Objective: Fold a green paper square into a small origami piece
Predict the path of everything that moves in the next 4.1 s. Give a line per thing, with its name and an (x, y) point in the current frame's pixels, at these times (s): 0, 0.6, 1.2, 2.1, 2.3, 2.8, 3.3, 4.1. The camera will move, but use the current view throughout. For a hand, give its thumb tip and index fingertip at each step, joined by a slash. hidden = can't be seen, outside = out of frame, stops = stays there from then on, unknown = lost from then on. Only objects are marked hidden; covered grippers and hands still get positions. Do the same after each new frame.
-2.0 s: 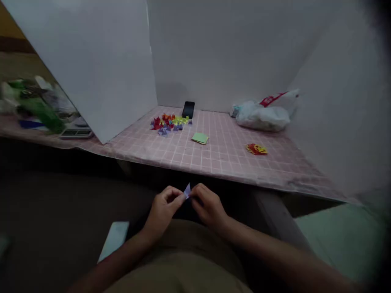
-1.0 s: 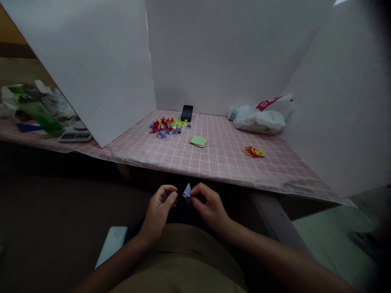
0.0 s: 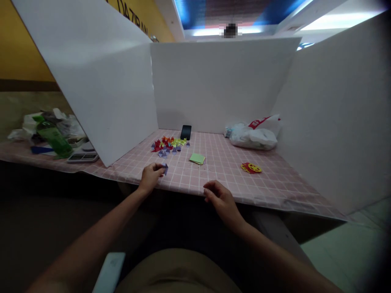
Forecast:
small purple origami piece: (165, 169) (151, 155) (155, 153) stops
left hand: (166, 168)/(166, 168) (151, 156)/(149, 154) (154, 155)/(155, 155) (159, 146)/(160, 145) (187, 151)/(189, 150) (197, 164)/(196, 152) (199, 170)/(200, 154) (198, 170)/(200, 152)
right hand: (205, 189)/(204, 189) (211, 183)/(211, 186) (213, 179)/(212, 183) (197, 164)/(198, 156) (197, 163)/(197, 153) (196, 168)/(194, 156) (197, 172)/(198, 155) (199, 173)/(196, 154)

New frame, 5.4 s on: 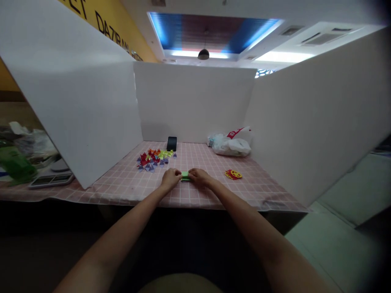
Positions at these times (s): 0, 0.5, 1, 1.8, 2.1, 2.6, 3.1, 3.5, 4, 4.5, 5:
single green paper square: hidden hidden hidden (187, 175) (188, 175) (190, 199) (192, 215) (190, 221) (192, 216) stops
left hand: (181, 176)/(182, 175) (182, 176)/(182, 177) (183, 178)/(184, 177) (183, 178)/(184, 177) (182, 173)/(183, 174) (188, 198)/(187, 196) (186, 214)/(186, 215) (181, 216)/(181, 215) (178, 213)/(179, 203) (184, 220)/(185, 223) (183, 220)/(182, 224)

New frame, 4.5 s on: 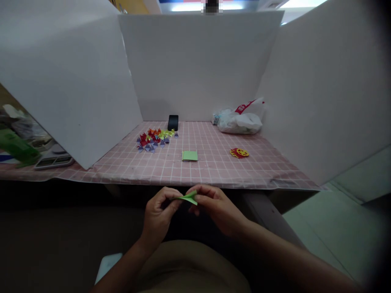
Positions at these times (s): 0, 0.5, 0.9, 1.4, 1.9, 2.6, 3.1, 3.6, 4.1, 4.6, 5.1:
single green paper square: (189, 198) (188, 196) (184, 197) (185, 198) (185, 200) (184, 202) (184, 204) (186, 207) (186, 209) (185, 202) (188, 204)
left hand: (182, 199)/(183, 202) (181, 199)/(180, 203) (180, 197)/(172, 191) (176, 198)/(175, 200) (175, 200)/(174, 204) (175, 199)/(173, 191) (175, 199)/(174, 202) (183, 203)/(184, 211) stops
right hand: (193, 197)/(188, 197) (194, 199)/(196, 200) (194, 198)/(197, 203) (194, 198)/(199, 204) (194, 200)/(202, 204) (194, 200)/(201, 203) (193, 200)/(200, 202) (189, 204)/(193, 200) (189, 200)/(194, 213) (189, 194)/(191, 202) (191, 194)/(197, 207)

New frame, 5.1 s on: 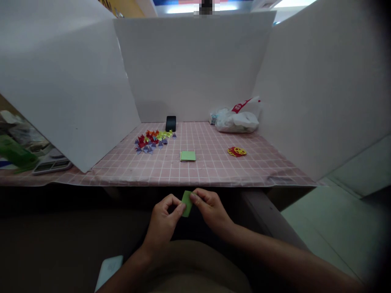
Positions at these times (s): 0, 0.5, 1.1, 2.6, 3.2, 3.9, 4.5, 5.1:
single green paper square: (186, 203) (183, 200) (181, 198) (188, 208) (184, 206) (182, 208) (182, 211) (182, 213)
left hand: (185, 203)/(181, 213) (183, 200)/(182, 209) (180, 199)/(179, 207) (187, 203)/(185, 212) (184, 200)/(182, 207) (182, 202)/(180, 201) (178, 204)/(178, 205) (179, 206)/(180, 206)
right hand: (189, 193)/(196, 206) (182, 202)/(188, 209) (186, 196)/(189, 205) (189, 195)/(193, 204) (188, 194)/(189, 199) (188, 202)/(186, 199) (191, 202)/(188, 201) (191, 205)/(185, 203)

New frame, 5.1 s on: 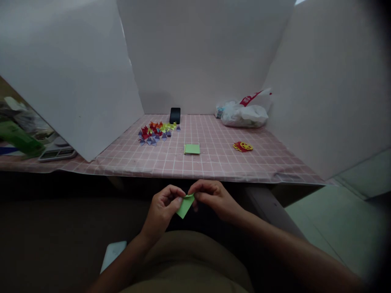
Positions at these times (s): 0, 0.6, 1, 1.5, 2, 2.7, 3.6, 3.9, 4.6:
left hand: (183, 198)/(183, 198) (183, 196)/(183, 196) (182, 194)/(180, 193) (185, 196)/(183, 194) (187, 195)/(186, 202) (186, 197)/(188, 195) (184, 195)/(183, 192) (185, 196)/(183, 193) (188, 196)/(185, 208)
right hand: (194, 197)/(189, 196) (196, 198)/(189, 200) (193, 194)/(189, 191) (190, 193)/(193, 203) (191, 194)/(196, 203) (191, 191)/(197, 200) (190, 192)/(196, 202) (190, 194)/(194, 205) (189, 195)/(199, 205)

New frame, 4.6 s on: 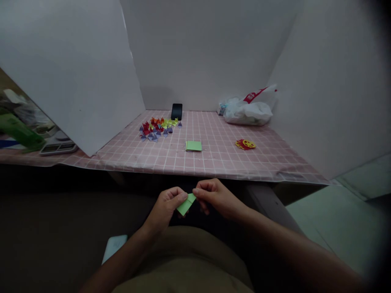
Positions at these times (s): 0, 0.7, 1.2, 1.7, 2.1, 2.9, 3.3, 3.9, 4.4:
left hand: (190, 193)/(186, 204) (190, 199)/(192, 197) (190, 197)/(188, 198) (186, 196)/(184, 196) (186, 198)/(183, 198) (189, 197)/(187, 202) (187, 198)/(184, 206) (185, 197)/(186, 201) (186, 195)/(186, 203)
right hand: (191, 191)/(201, 201) (192, 191)/(197, 199) (189, 195)/(193, 197) (190, 197)/(190, 197) (189, 199)/(191, 198) (190, 197)/(192, 199) (190, 198)/(191, 201) (195, 200)/(190, 205) (196, 202)/(190, 207)

